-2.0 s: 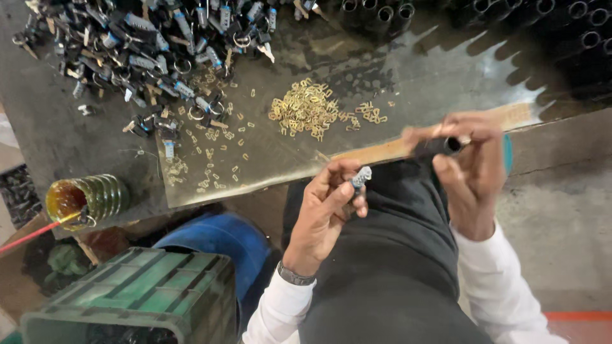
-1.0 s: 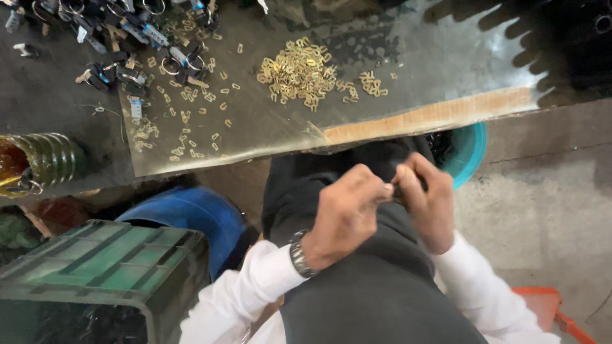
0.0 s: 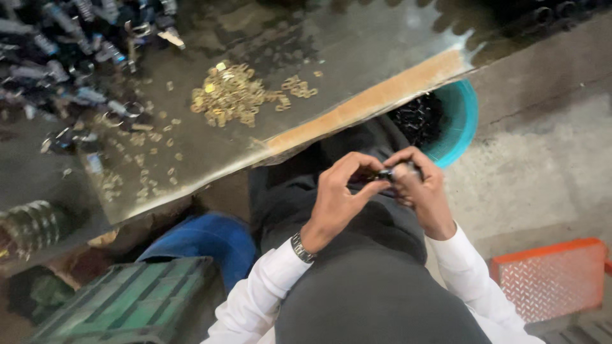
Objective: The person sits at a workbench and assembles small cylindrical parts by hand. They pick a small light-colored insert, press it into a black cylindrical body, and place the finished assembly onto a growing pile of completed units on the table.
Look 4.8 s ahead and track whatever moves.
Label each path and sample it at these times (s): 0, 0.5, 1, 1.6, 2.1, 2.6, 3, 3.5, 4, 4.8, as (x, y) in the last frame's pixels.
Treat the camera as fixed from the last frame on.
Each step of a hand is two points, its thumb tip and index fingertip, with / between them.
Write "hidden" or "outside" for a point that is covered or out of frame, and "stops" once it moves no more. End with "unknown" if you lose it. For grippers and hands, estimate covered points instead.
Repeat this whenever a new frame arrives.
silver lock cylinder with key: (382, 175) (440, 147) hidden hidden hidden hidden hidden hidden hidden hidden
black cylindrical lock body: (405, 172) (453, 155) hidden hidden hidden hidden hidden hidden hidden hidden
silver lock cylinder with key: hidden hidden hidden hidden hidden (259, 147) (357, 155) (348, 140) (348, 152) (331, 155)
left hand: (387, 182)/(377, 164) (365, 181)/(361, 151) (343, 179)/(336, 153) (253, 159)/(239, 138) (147, 62)/(107, 42) (273, 165)/(237, 151) (301, 155)/(288, 130) (277, 157)/(268, 146) (308, 162)/(310, 150) (307, 163)/(301, 155)
right hand: (398, 166)/(393, 167) (430, 140)/(443, 135) (451, 119)/(466, 116) (408, 130)/(412, 120) (384, 143)/(386, 131) (316, 181)/(316, 143) (355, 166)/(358, 149) (353, 149)/(350, 138) (349, 162)/(347, 153) (341, 162)/(335, 158)

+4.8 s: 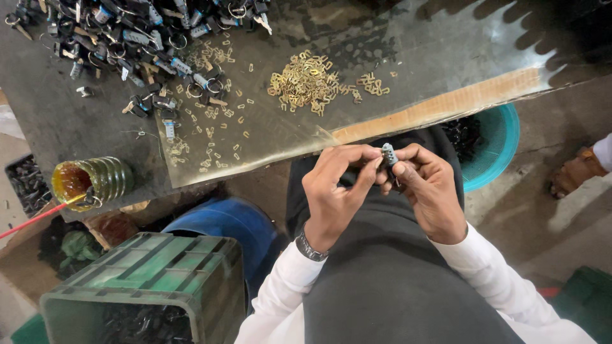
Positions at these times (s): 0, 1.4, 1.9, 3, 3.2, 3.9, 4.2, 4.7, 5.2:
silver lock cylinder with key: (389, 157) (353, 167) (338, 148) (373, 167) (381, 168) (402, 179) hidden hidden hidden
black cylindrical lock body: hidden outside (442, 25) (425, 159) (418, 170) (436, 176) (436, 190) hidden hidden
left hand: (373, 160)/(370, 151) (361, 172)/(367, 160) (338, 154)/(348, 138) (360, 174)/(353, 166) (368, 173)/(358, 169) (384, 182)/(381, 183) (418, 202)/(423, 198) (254, 80)/(253, 75) (212, 36)/(205, 31)
right hand: (399, 165)/(392, 160) outside (429, 37)/(449, 14) (435, 165)/(429, 148) (430, 175)/(431, 155) (426, 156)/(434, 167) (429, 164)/(436, 180) (474, 140)/(487, 134) (421, 160)/(424, 152)

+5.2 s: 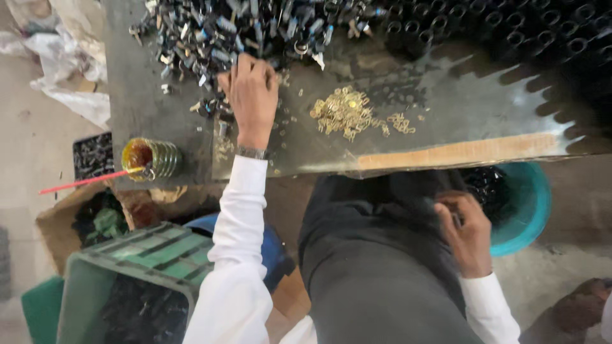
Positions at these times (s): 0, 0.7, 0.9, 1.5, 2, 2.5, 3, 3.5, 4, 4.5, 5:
silver lock cylinder with key: hidden (387, 188) (404, 202) (404, 189) (407, 192) (403, 188) (400, 190) (400, 191) (399, 206) (389, 193) (390, 191)
left hand: (276, 68)/(272, 64) (391, 202)/(387, 174) (388, 163)/(388, 135) (369, 179)/(361, 148) (364, 187)/(364, 179) (384, 192)/(383, 185) (385, 188)/(386, 179) (389, 187)/(386, 179) (397, 208)/(401, 195) (393, 197)/(389, 190) (399, 194)/(397, 184)
right hand: (437, 206)/(441, 200) (383, 196)/(378, 183) (401, 211)/(389, 198) (406, 200)/(392, 186) (409, 201)/(401, 205) (408, 198)/(400, 195) (408, 200)/(403, 197) (406, 201)/(401, 198) (404, 218)/(402, 210) outside (608, 146)/outside

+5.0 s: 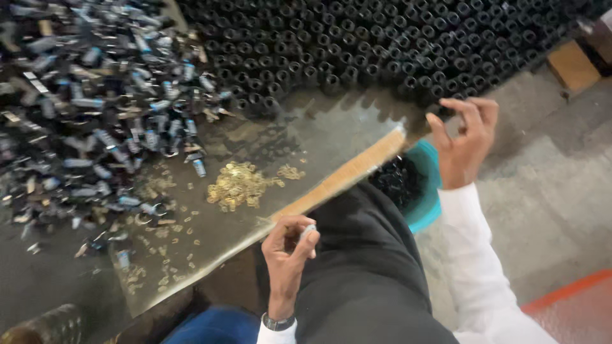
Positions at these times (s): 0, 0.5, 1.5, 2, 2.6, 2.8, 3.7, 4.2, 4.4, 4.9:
silver lock cylinder with key: (309, 231) (295, 209) (284, 214) (291, 220) (320, 231) (326, 231) hidden hidden hidden hidden
black cylindrical lock body: (457, 123) (362, 180) (336, 214) (333, 213) (334, 222) (340, 222) (406, 199) hidden hidden hidden
silver lock cylinder with key: (198, 165) (198, 165) (198, 165) (198, 165) (198, 165) (198, 165) (198, 165) (187, 164) (240, 186) (324, 213)
left hand: (317, 231)/(312, 222) (295, 215)/(300, 203) (268, 225)/(287, 242) (287, 231)/(307, 241) (315, 240)/(326, 256) (320, 243)/(320, 254) (241, 208)/(233, 202) (190, 164)/(182, 169) (242, 192)/(229, 190) (312, 220)/(306, 213)
right hand: (432, 122)/(446, 108) (374, 177)/(366, 167) (338, 199)/(339, 198) (334, 190)/(334, 198) (333, 202)/(335, 210) (337, 199)/(341, 208) (412, 174)/(406, 182) (371, 191)/(368, 187) (314, 215)/(315, 191) (323, 216)/(320, 215)

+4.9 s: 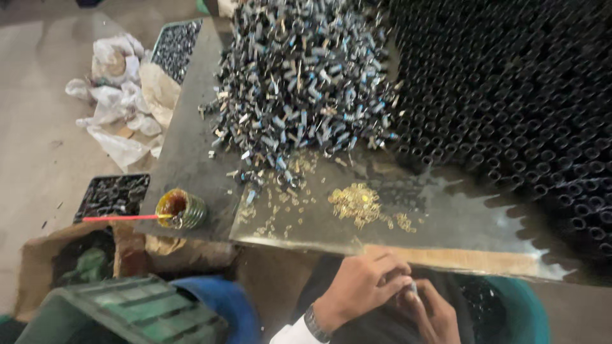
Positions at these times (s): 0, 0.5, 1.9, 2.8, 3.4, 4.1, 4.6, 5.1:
silver lock cylinder with key: (412, 286) (404, 266) (383, 278) (389, 287) (399, 282) (394, 309) (377, 310) (339, 301)
left hand: (405, 282)/(403, 272) (391, 253)/(391, 251) (362, 242)/(362, 229) (354, 266)/(349, 244) (343, 266)/(341, 264) (373, 297)/(374, 289) (363, 301)/(360, 292) (333, 302)/(338, 289)
right hand: (406, 288)/(401, 285) (400, 271)/(397, 260) (378, 288)/(384, 276) (386, 296)/(379, 284) (401, 285)/(383, 285) (401, 315)/(387, 303) (380, 316)/(375, 306) (343, 310)/(343, 307)

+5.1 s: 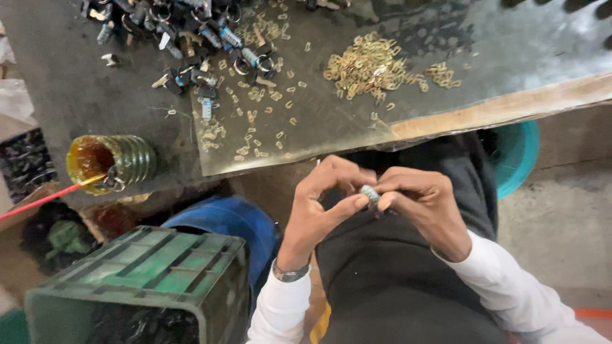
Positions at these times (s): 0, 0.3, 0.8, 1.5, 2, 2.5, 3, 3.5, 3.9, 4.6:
silver lock cylinder with key: (370, 195) (361, 188) (429, 182) (424, 155) (410, 152) (413, 148) (442, 157) (466, 168) hidden hidden
black cylindrical lock body: hidden hidden outside (540, 117) (522, 128) (498, 133) (492, 150) (491, 166) (476, 195) hidden
left hand: (367, 200)/(367, 183) (363, 194)/(364, 177) (437, 189)/(440, 174) (412, 161)/(432, 138) (402, 160)/(415, 159) (409, 159)/(419, 159) (432, 163)/(438, 165) (451, 172)/(445, 166) (452, 204)/(464, 190) (334, 27)/(340, 1)
right hand: (376, 202)/(374, 199) (481, 90)/(474, 73) outside (516, 120)/(510, 97) (518, 136)/(515, 118) (527, 122)/(504, 121) (517, 127)/(507, 137) (501, 142)/(498, 153) (471, 177)/(473, 186) (556, 147)/(556, 144)

